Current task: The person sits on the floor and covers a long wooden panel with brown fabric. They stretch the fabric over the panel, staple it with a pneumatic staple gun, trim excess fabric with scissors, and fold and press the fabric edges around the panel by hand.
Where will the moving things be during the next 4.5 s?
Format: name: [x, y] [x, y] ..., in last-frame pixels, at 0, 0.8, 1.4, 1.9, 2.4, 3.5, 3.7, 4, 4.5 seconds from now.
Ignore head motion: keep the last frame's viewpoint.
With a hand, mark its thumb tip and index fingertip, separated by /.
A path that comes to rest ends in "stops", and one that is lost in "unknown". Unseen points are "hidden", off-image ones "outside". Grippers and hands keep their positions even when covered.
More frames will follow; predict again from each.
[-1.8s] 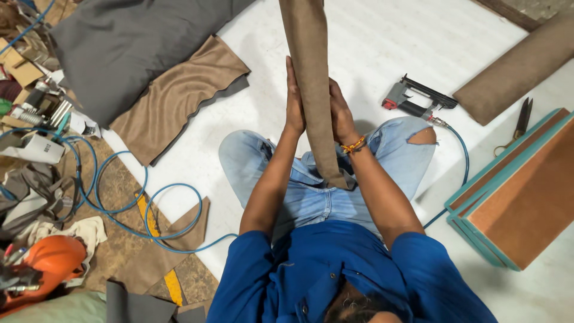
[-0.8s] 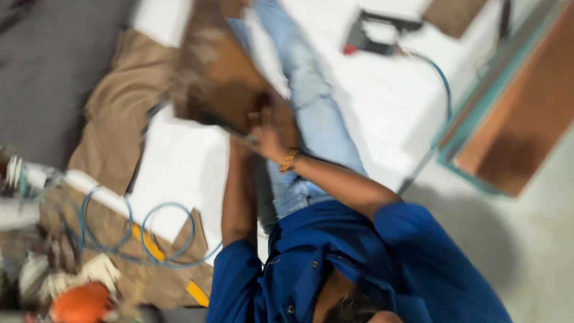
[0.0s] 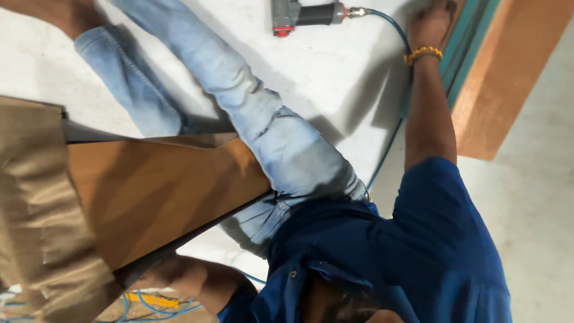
wooden panel with brown fabric: [117, 193] [126, 195] [109, 186] [107, 202] [108, 200] [96, 193] [94, 195] [97, 193] [101, 194]
gold-handled scissors: hidden hidden hidden hidden hidden [405, 28] [408, 36] [406, 40] [348, 54]
left hand: [156, 239]/[126, 254] outside [95, 262]/[43, 267] [60, 278]/[16, 292] [54, 279]/[17, 295] [53, 270]/[11, 294] [66, 276]/[12, 289] [72, 277]/[16, 288] outside
right hand: [422, 5]/outside [162, 207]/[153, 194] [331, 40]/[329, 32] outside outside [392, 39]/outside [394, 53]/[415, 14] [395, 56]/[412, 21] [349, 74]/[356, 38]

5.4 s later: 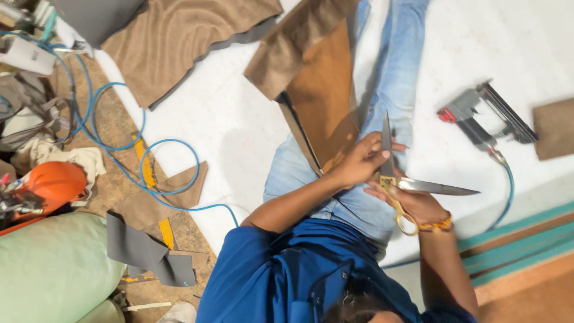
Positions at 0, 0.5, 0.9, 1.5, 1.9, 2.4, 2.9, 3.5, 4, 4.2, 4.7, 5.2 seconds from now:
wooden panel with brown fabric: [314, 81] [314, 81] [314, 81] [322, 72] [321, 77] [321, 75] [322, 73] [322, 73] [321, 75] [324, 75] [324, 73] [319, 77]
gold-handled scissors: [391, 183] [379, 162] [358, 149] [339, 129] [341, 108] [332, 111] [329, 116] [330, 112] [336, 150] [320, 166] [316, 169] [318, 143]
left hand: [387, 154]/[394, 142] [393, 159]/[389, 134] [360, 136]/[366, 120] [278, 87]/[278, 80] [275, 92]/[279, 85] [274, 92]/[280, 86] [272, 91]/[280, 87] [269, 90]/[278, 87] [262, 89]/[251, 63] [266, 76]/[264, 70] [276, 68]/[269, 61] [274, 87]/[272, 76]
right hand: [391, 184]/[380, 160] [363, 176]/[366, 162] [363, 193]/[357, 177] [350, 156]/[348, 148] [351, 140]/[356, 127] [347, 142]/[352, 130] [357, 139]/[350, 141] [343, 139]/[345, 140] [339, 184]/[335, 178] [322, 201]/[319, 191] [313, 205]/[311, 197] [312, 177]/[317, 173]

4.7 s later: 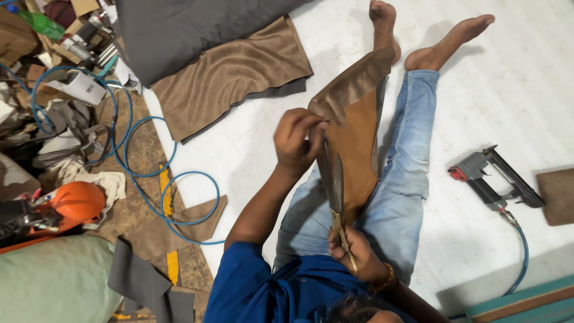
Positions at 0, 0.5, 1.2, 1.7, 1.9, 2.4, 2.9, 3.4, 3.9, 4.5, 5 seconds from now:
wooden panel with brown fabric: [354, 130] [350, 133] [347, 133] [344, 134] [344, 134] [350, 138] [380, 151] [409, 174] [411, 173] [418, 176] [408, 169]
gold-handled scissors: [337, 214] [340, 190] [340, 179] [341, 172] [361, 175] [453, 242] [436, 256] [497, 255] stops
left hand: [318, 123]/[315, 117] [314, 138]/[317, 128] [318, 140]/[317, 134] [316, 142]/[312, 140] [312, 138]/[308, 137] [309, 116]/[319, 102] [353, 143]/[358, 135] [436, 189]/[433, 182] [427, 205]/[440, 195] [429, 219]/[432, 208] [410, 214]/[415, 194]
right hand: [333, 249]/[330, 242] [335, 221]/[339, 218] [333, 208]/[343, 210] [334, 198]/[352, 202] [356, 198]/[365, 204] [428, 250]/[435, 267] [414, 269]/[420, 269] [415, 222]/[474, 222] [425, 214]/[456, 220] [422, 225]/[459, 228] [428, 213]/[439, 224]

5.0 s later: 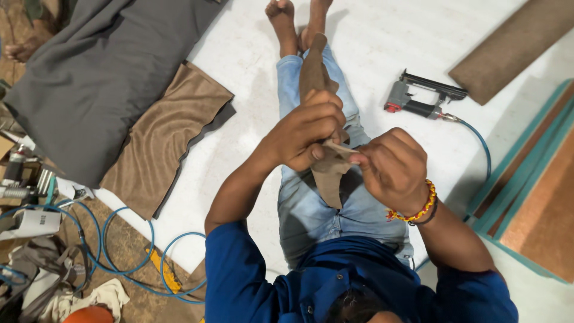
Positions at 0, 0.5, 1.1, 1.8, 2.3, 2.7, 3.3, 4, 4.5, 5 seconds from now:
wooden panel with brown fabric: [323, 126] [319, 119] [296, 122] [285, 125] [281, 128] [284, 124] [286, 129] [280, 118] [282, 119] [284, 125]
grey and red pneumatic staple gun: [422, 97] [422, 97] [422, 97] [422, 97] [422, 97] [415, 97] [373, 111] [333, 136] [329, 135] [394, 88]
left hand: [326, 157]/[334, 141] [323, 175]/[307, 107] [271, 101]/[272, 79] [284, 138]/[254, 109] [253, 129]/[244, 116] [256, 115]/[248, 106] [256, 121]/[245, 113] [271, 125]/[256, 126] [273, 125]/[255, 125] [265, 109]/[218, 107]
right hand: [352, 150]/[364, 154] [327, 114]/[337, 115] [297, 117]/[304, 115] [279, 132]/[284, 129] [318, 94]/[320, 98] [399, 118]/[417, 104] [374, 141]/[374, 139] [343, 166]/[341, 161] [340, 161]/[338, 155] [388, 114]/[395, 100]

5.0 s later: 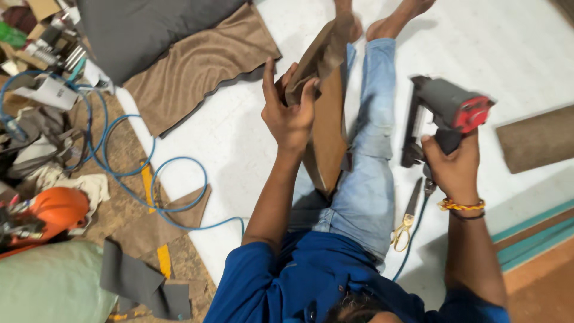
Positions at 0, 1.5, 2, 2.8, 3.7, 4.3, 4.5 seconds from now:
wooden panel with brown fabric: [323, 103] [332, 157] [325, 154] [342, 165] [329, 175] [316, 164] [315, 163]
grey and red pneumatic staple gun: [444, 117] [453, 167] stops
left hand: [312, 80]/[270, 56] [304, 165]/[316, 149] [294, 212]/[289, 188] [344, 214]/[325, 185] [329, 207]/[315, 172] [303, 204]/[290, 164] [300, 197]/[289, 174]
right hand: [424, 139]/[438, 129] [339, 158]/[350, 141] [317, 175]/[326, 155] [339, 214]/[351, 223] [331, 202]/[338, 211] [303, 192]/[301, 192] [301, 193]/[300, 191]

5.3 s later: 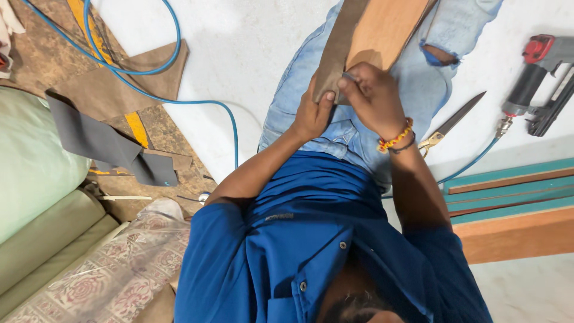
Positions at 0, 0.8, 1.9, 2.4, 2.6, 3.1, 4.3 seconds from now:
wooden panel with brown fabric: [372, 36] [379, 43] [407, 12] [406, 14] [409, 11] outside outside
grey and red pneumatic staple gun: [541, 79] [554, 78] [402, 110] [397, 105] [395, 104] [550, 61] [551, 85]
left hand: [330, 92]/[327, 66] [351, 91]/[342, 56] [361, 84]/[355, 36] [363, 76]/[355, 39] [367, 72]/[361, 41] [365, 69]/[349, 29] [324, 41]/[341, 6]
right hand: [346, 80]/[352, 85] [520, 86]/[552, 87] [407, 136]/[411, 125] [403, 134]/[405, 122] [400, 130]/[403, 119] [511, 92]/[547, 75] outside

